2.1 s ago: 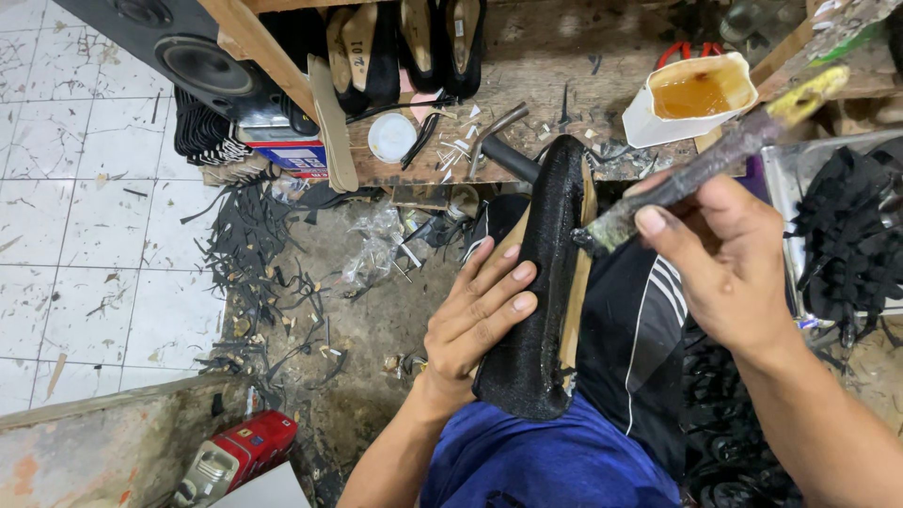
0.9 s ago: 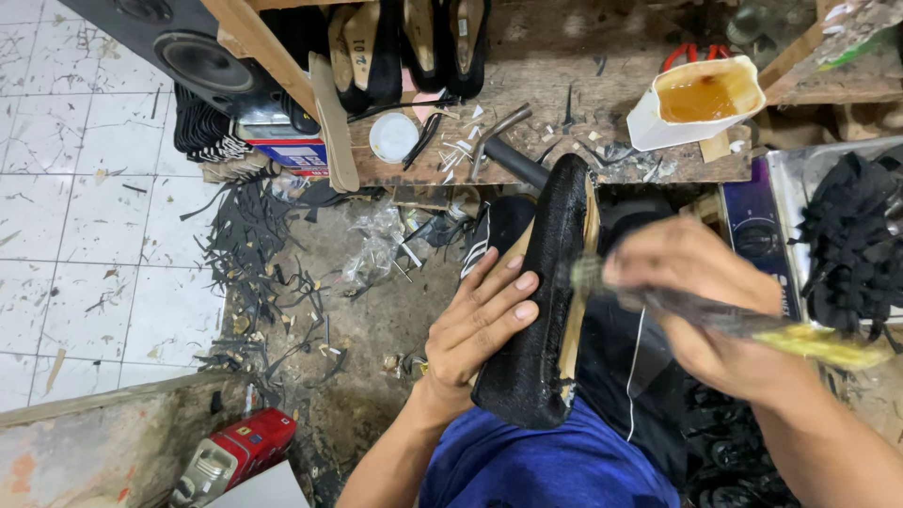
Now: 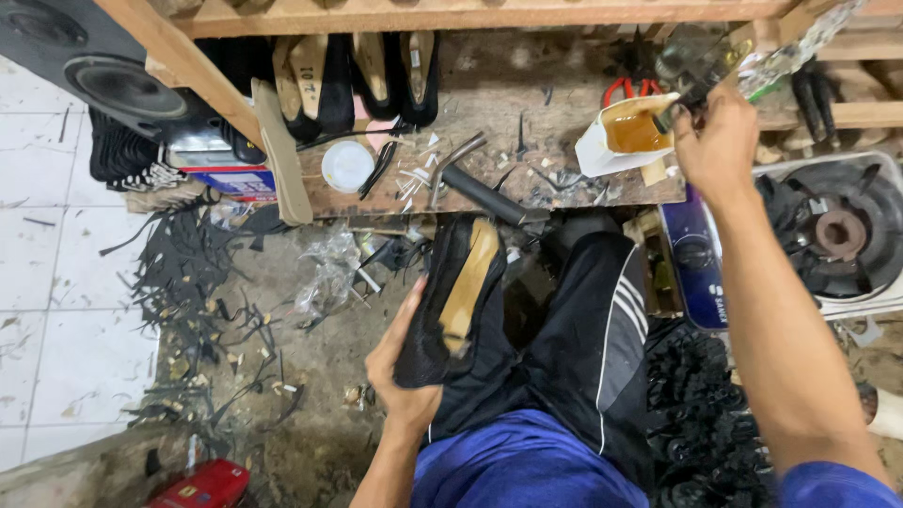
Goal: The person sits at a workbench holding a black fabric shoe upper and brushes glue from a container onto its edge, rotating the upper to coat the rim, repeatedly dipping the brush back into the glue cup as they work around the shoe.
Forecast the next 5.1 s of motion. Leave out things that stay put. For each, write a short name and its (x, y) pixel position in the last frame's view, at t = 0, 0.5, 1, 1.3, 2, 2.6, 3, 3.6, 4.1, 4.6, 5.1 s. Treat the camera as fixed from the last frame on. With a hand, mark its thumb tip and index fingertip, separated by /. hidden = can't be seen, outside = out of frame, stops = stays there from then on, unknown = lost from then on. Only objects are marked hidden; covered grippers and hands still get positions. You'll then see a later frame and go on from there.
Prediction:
black shoe on a wooden last: (450, 301) (516, 273) (518, 290) (524, 296) (522, 299) (526, 299) (542, 317) (547, 335) (543, 341) (537, 344) (531, 353)
glue brush with yellow-tipped handle: (701, 87) (683, 322) (704, 277) (702, 270) (709, 325) (704, 358) (704, 416) (705, 394) (702, 419) (703, 409) (687, 395)
left hand: (437, 337)/(416, 291) (520, 322)/(500, 274) (521, 332)/(510, 296) (523, 335)/(517, 303) (525, 340)/(514, 300) (530, 348)/(514, 298) (540, 360)/(521, 297) (545, 367)/(531, 294) (541, 373)/(529, 296) (540, 382)/(533, 308) (496, 345)/(476, 297)
right hand: (684, 114)/(696, 114) (602, 313)/(615, 286) (621, 310)/(618, 286) (624, 305)/(623, 284) (627, 346)/(631, 320) (625, 374)/(627, 340) (621, 394)/(616, 367) (617, 370)/(618, 348) (628, 382)/(612, 364) (623, 366)/(617, 356) (597, 337)/(600, 323)

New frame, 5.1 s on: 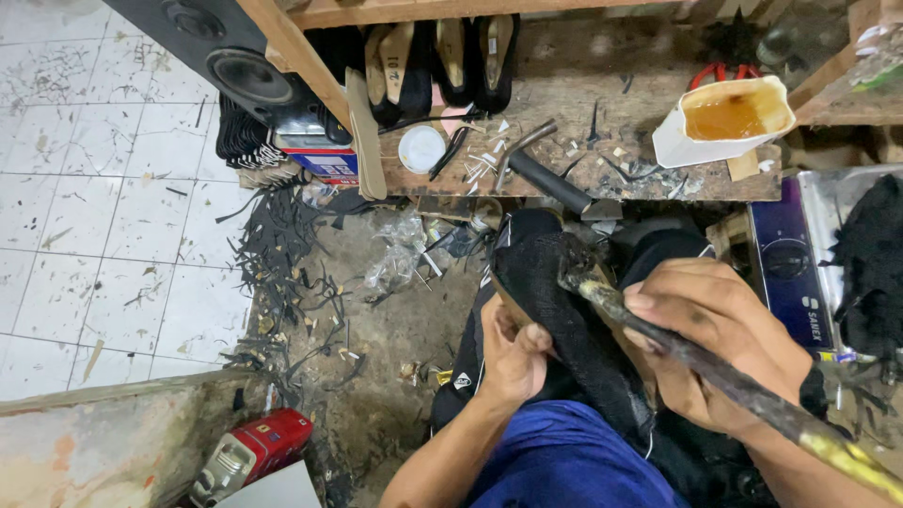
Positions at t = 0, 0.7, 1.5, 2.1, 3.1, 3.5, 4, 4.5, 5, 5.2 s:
black shoe on a wooden last: (576, 336) (564, 338) (527, 311) (545, 309) (544, 318) (547, 324) (543, 324) (547, 328) (546, 323) (538, 316)
glue brush with yellow-tipped handle: (727, 378) (730, 372) (743, 93) (781, 263) (710, 322) (680, 341) (662, 353) (676, 341) (642, 371) (625, 402)
left hand: (540, 323)/(526, 277) (529, 317)/(542, 280) (485, 263)/(550, 262) (510, 281)/(527, 227) (521, 292)/(505, 240) (520, 292)/(511, 240) (513, 284)/(516, 238) (516, 282)/(521, 241) (511, 274)/(519, 238) (497, 270)/(509, 235)
right hand: (637, 314)/(639, 296) (638, 308)/(639, 286) (732, 121)/(753, 119) (692, 243)/(709, 221) (621, 270)/(638, 246) (630, 292)/(632, 252) (603, 303)/(608, 274) (618, 286)/(625, 254) (606, 328)/(603, 293) (589, 355)/(586, 325)

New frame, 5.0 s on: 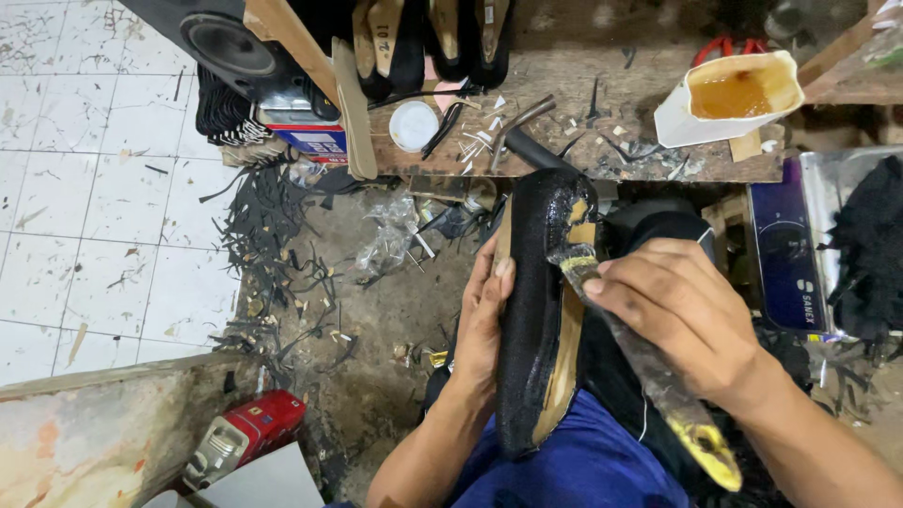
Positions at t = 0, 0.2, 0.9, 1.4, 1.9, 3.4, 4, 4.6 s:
black shoe on a wooden last: (545, 310) (536, 304) (530, 295) (535, 296) (538, 301) (532, 304) (490, 277) (509, 300)
glue brush with yellow-tipped handle: (646, 364) (627, 395) (608, 435) (681, 298) (730, 238) (638, 296) (585, 332) (742, 108)
left hand: (509, 261)/(517, 222) (495, 257)/(506, 219) (484, 255)/(492, 219) (494, 254)/(504, 217) (507, 268)/(505, 220) (485, 267)/(517, 225) (454, 229)/(497, 221) (484, 255)/(543, 242)
right hand: (609, 319)/(607, 283) (590, 346)/(588, 316) (572, 374)/(575, 352) (614, 318)/(602, 290) (615, 250)/(621, 226) (607, 265)/(596, 232) (581, 337)/(553, 321) (711, 145)/(705, 102)

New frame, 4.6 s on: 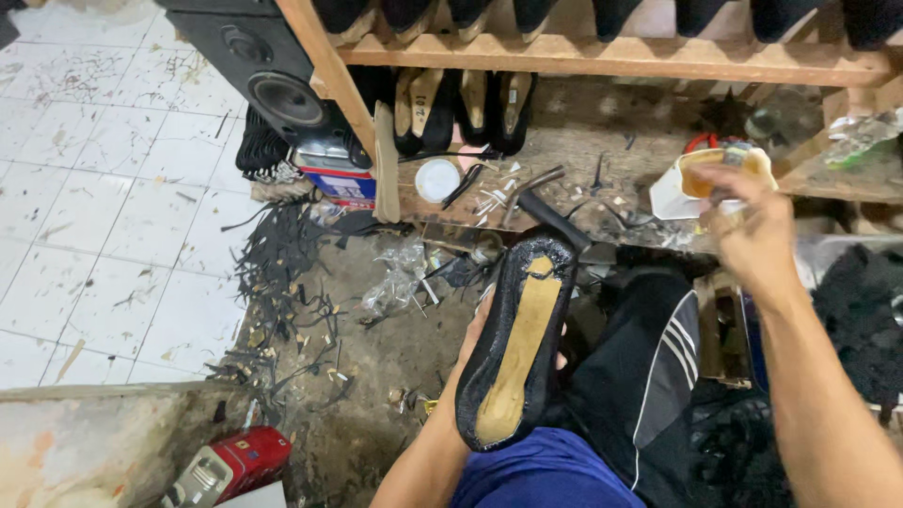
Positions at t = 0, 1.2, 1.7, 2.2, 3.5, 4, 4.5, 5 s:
black shoe on a wooden last: (516, 339) outside outside outside hidden hidden hidden hidden
glue brush with yellow-tipped handle: (731, 190) (731, 190) (731, 190) (731, 190) (731, 190) (731, 190) (716, 193) (824, 149)
black shoe on a wooden last: (514, 110) (514, 110) (514, 110) (514, 110) (531, 199) (586, 280) (560, 294) (558, 290)
right hand: (700, 218)/(694, 182) outside outside outside (667, 378)/(680, 350) (576, 369)/(697, 272) (747, 200)/(717, 179) (799, 147)/(809, 132)

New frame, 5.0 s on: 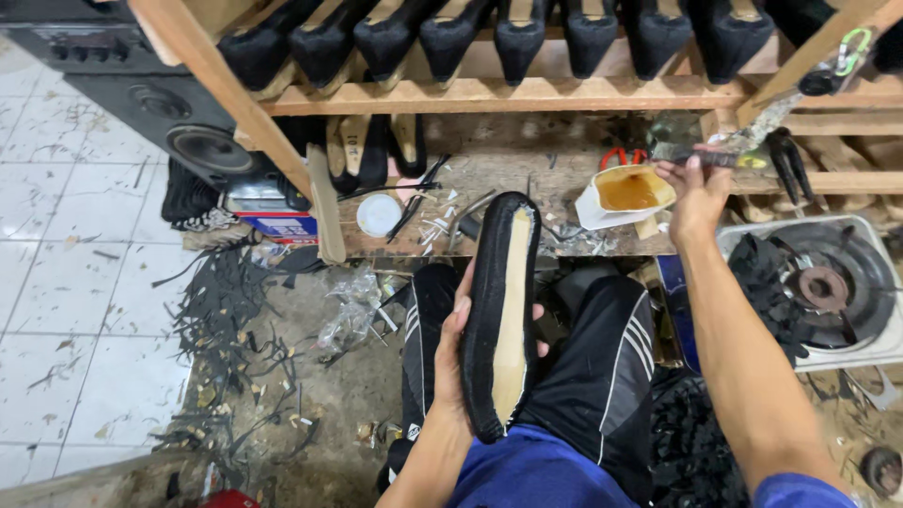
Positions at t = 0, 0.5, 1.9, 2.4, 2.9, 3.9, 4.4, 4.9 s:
glue brush with yellow-tipped handle: (708, 157) (692, 166) (698, 268) (680, 281) (690, 278) (683, 331) (671, 320) (677, 383)
black shoe on a wooden last: (501, 316) (494, 322) (531, 308) (547, 318) (557, 322) (540, 316) (539, 313) (529, 307)
left hand: (460, 309)/(481, 256) (458, 310)/(472, 270) (506, 308)/(503, 260) (521, 319)/(516, 263) (527, 325)/(520, 263) (513, 324)/(503, 262) (514, 320)/(504, 261) (509, 308)/(497, 255)
right hand: (689, 156)/(694, 144) (661, 173)/(670, 160) (629, 266)/(642, 245) (608, 278)/(618, 257) (615, 278)/(624, 258) (597, 320)/(612, 305) (598, 307)/(605, 297) (596, 346)/(599, 341)

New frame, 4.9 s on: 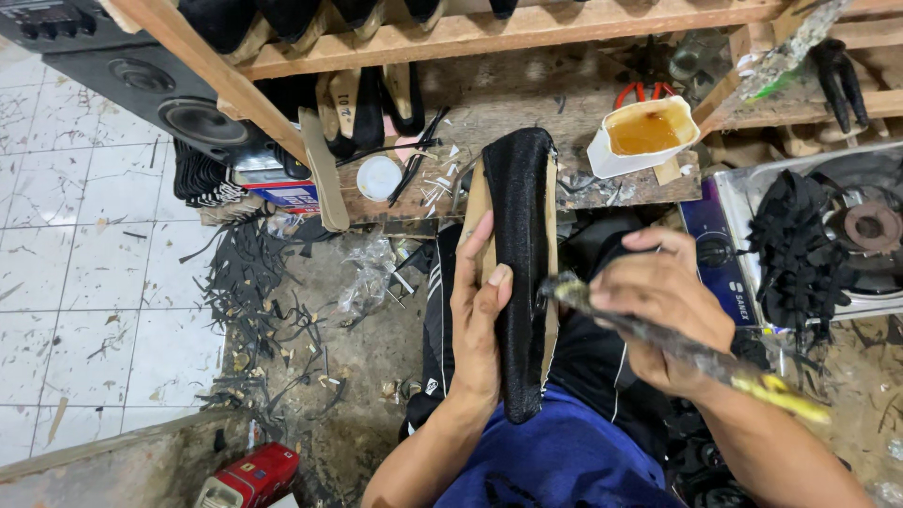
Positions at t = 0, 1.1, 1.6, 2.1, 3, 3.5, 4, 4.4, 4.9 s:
glue brush with yellow-tipped handle: (684, 347) (677, 290) (693, 109) (695, 116) (683, 230) (683, 204) (681, 272) (676, 320) (665, 397)
black shoe on a wooden last: (516, 274) (527, 279) (513, 290) (510, 279) (529, 260) (541, 268) stops
left hand: (502, 273)/(491, 216) (508, 277)/(501, 224) (484, 295)/(489, 231) (477, 274)/(488, 225) (507, 270)/(502, 207) (518, 273)/(513, 211) (511, 267)/(507, 212) (500, 263)/(508, 213) (503, 254)/(515, 211)
right hand: (597, 310)/(598, 305) (599, 292)/(599, 277) (670, 126)/(680, 117) (677, 135)/(696, 130) (612, 257)/(610, 234) (615, 241)/(613, 220) (597, 290)/(599, 267) (599, 308)/(597, 287) (594, 355)/(583, 323)

